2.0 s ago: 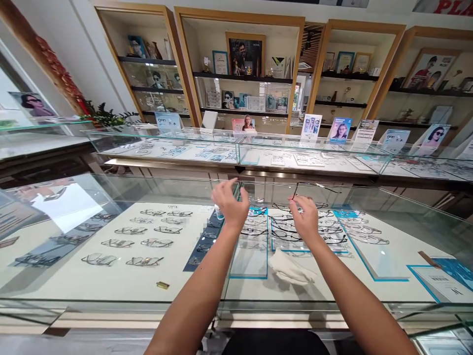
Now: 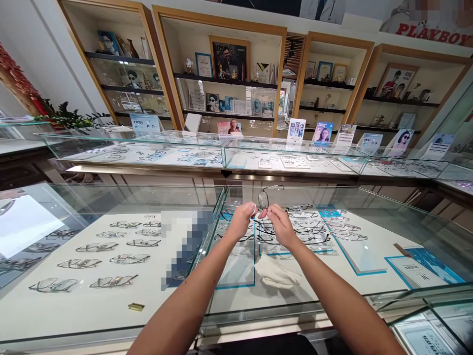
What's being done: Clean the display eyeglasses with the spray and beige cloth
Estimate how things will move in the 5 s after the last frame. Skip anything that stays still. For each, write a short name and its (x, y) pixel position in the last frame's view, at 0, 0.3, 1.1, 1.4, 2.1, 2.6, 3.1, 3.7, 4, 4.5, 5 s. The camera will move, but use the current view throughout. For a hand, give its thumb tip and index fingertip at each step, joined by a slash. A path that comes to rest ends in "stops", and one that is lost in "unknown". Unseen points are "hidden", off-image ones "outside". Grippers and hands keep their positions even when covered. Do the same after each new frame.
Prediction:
small white spray bottle: (251, 210) (252, 211) (206, 207) (194, 206) (200, 210) stops
beige cleaning cloth: (276, 272) (276, 272) (276, 272) (276, 272) (276, 272) (281, 274) (258, 218) (268, 226) stops
thin round-rimmed eyeglasses: (265, 202) (263, 203) (277, 198) (278, 198) (283, 197) (287, 196) (286, 196) (274, 198) stops
right hand: (268, 211)/(263, 221) (267, 212)/(263, 222) (280, 202)/(275, 207) (280, 202)/(275, 208) (284, 200)/(279, 204) (287, 198)/(282, 202) (287, 198)/(281, 201) (275, 203)/(269, 206) stops

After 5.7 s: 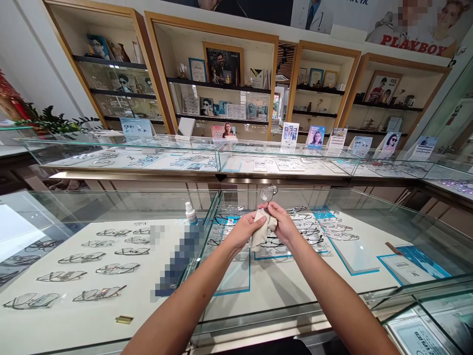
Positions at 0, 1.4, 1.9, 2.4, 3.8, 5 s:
beige cleaning cloth: (262, 226) (258, 228) (256, 227) hidden (251, 218) (250, 218)
thin round-rimmed eyeglasses: (267, 200) (264, 201) (265, 201) (268, 202) (259, 206) (256, 208)
left hand: (268, 218)/(270, 219) (262, 211)/(265, 210) (266, 216)/(267, 212) unknown
right hand: (268, 206)/(265, 208) (263, 210)/(262, 213) (264, 208)/(264, 211) (270, 204)/(269, 207) (258, 216)/(259, 218) (253, 220)/(255, 223)

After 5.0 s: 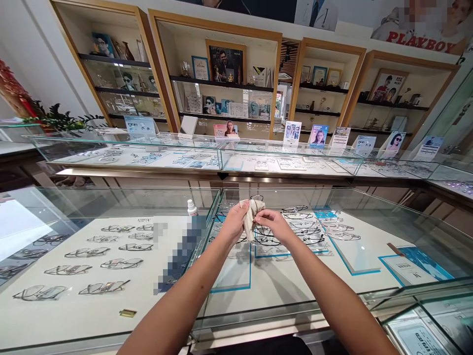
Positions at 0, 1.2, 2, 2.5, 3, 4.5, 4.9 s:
beige cleaning cloth: (251, 217) (252, 218) (251, 216) (249, 216) hidden (265, 263) (265, 263)
thin round-rimmed eyeglasses: (257, 207) (258, 207) (259, 207) (265, 203) (270, 201) (258, 203) (257, 202)
left hand: (251, 200)/(254, 207) (251, 201)/(255, 210) (260, 208)/(257, 208) (246, 197)/(251, 204) unknown
right hand: (254, 219)/(256, 221) (257, 217)/(255, 218) (258, 216)/(257, 219) (270, 206)/(270, 210) (278, 203)/(277, 207) (273, 205)/(277, 195) (266, 207)/(277, 196)

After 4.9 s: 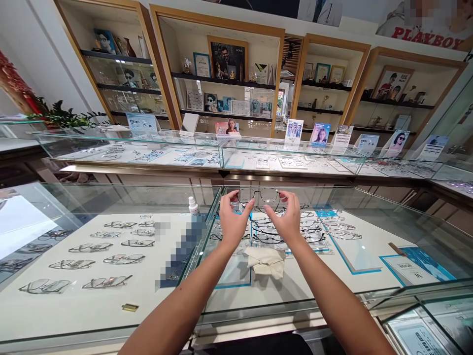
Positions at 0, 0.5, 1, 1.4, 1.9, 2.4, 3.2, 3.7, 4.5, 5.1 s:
left hand: (253, 200)/(239, 192) (254, 201)/(240, 193) (254, 202)/(241, 194) (255, 202)/(240, 193) (255, 202)/(240, 194) (255, 202)/(240, 193) (255, 203)/(239, 193) (254, 202)/(239, 192) (256, 203)/(242, 192) (261, 208)/(253, 194)
right hand: (267, 205)/(278, 193) (266, 205)/(278, 195) (268, 205)/(279, 197) (268, 205)/(278, 192) (267, 205)/(277, 194) (267, 205)/(277, 194) (267, 205)/(277, 195) (270, 204)/(281, 192) (282, 196)/(274, 197) (273, 202)/(269, 202)

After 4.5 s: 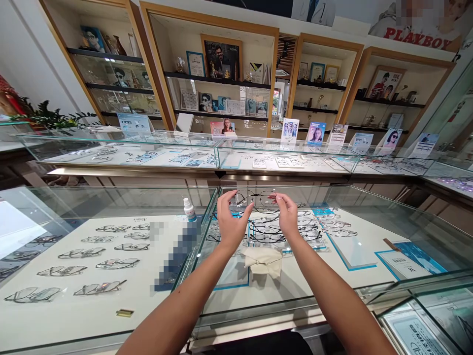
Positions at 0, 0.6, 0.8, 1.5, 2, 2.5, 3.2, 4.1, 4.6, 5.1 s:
thin round-rimmed eyeglasses: (255, 200) (256, 203) (256, 202) (254, 200) (255, 198) (254, 202) (271, 205) (268, 209) stops
left hand: (251, 203)/(238, 192) (257, 208)/(249, 194) (257, 208)/(251, 193) (257, 209)/(244, 190) (259, 208)/(258, 209) (251, 208)/(250, 211) (265, 201)/(267, 203) outside outside unknown
right hand: (277, 195)/(270, 197) (269, 202)/(265, 201) (267, 202)/(264, 204) (266, 203)/(264, 206) (261, 207)/(259, 208) (276, 200)/(285, 211) (291, 194)/(297, 207) (284, 214)/(292, 230) (295, 272)/(295, 287) (293, 274)/(295, 289)

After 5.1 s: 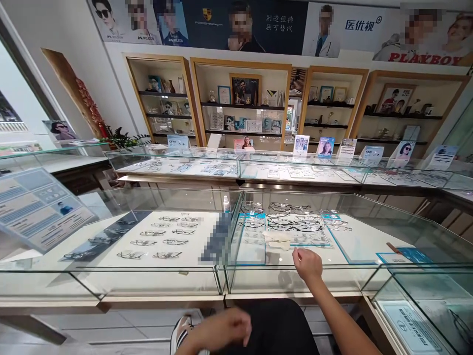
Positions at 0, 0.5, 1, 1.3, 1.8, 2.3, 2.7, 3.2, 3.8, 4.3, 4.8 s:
dark-framed eyeglasses: (253, 223) (253, 222) (250, 212) (270, 196) (268, 201) (269, 200) (269, 199) (260, 197) (261, 198) (268, 197) (265, 199)
right hand: (296, 248)/(298, 260) (296, 248)/(298, 261) (290, 239)/(296, 253) (270, 202)/(272, 207) (270, 203)/(270, 207) (272, 202)/(271, 207) (272, 202)/(271, 206) (276, 200)/(276, 205) (268, 206)/(264, 202) (276, 201)/(280, 191) (268, 207)/(268, 198)

